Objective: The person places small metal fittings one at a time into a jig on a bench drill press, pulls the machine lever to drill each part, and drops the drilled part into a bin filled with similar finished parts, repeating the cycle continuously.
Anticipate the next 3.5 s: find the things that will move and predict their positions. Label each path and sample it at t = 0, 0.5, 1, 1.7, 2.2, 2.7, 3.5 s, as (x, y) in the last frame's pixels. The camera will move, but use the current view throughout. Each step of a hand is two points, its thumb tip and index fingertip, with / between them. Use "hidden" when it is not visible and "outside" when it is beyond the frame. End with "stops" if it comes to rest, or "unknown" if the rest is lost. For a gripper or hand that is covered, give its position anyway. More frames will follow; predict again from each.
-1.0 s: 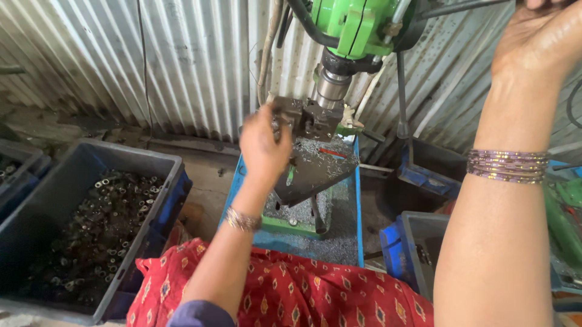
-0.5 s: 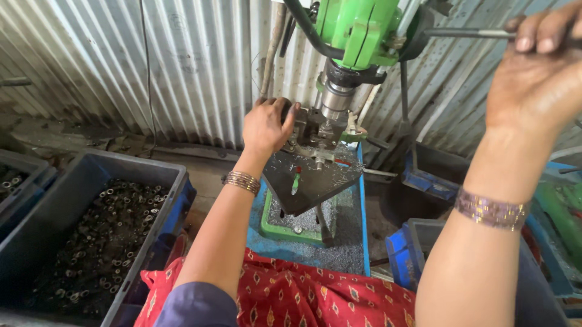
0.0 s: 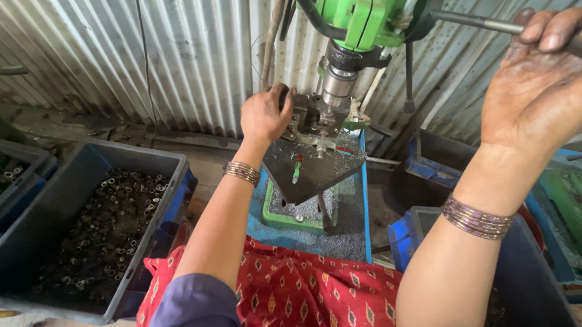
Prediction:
drill press feed lever: (496, 25) (495, 28) (494, 31) (493, 39) (492, 43) (492, 48) (486, 53)
right hand: outside/(541, 82) outside/(535, 91) (581, 65)/(531, 98) (580, 78)/(525, 106) (577, 83)/(524, 111) (576, 89)/(518, 116) (576, 98)/(518, 120)

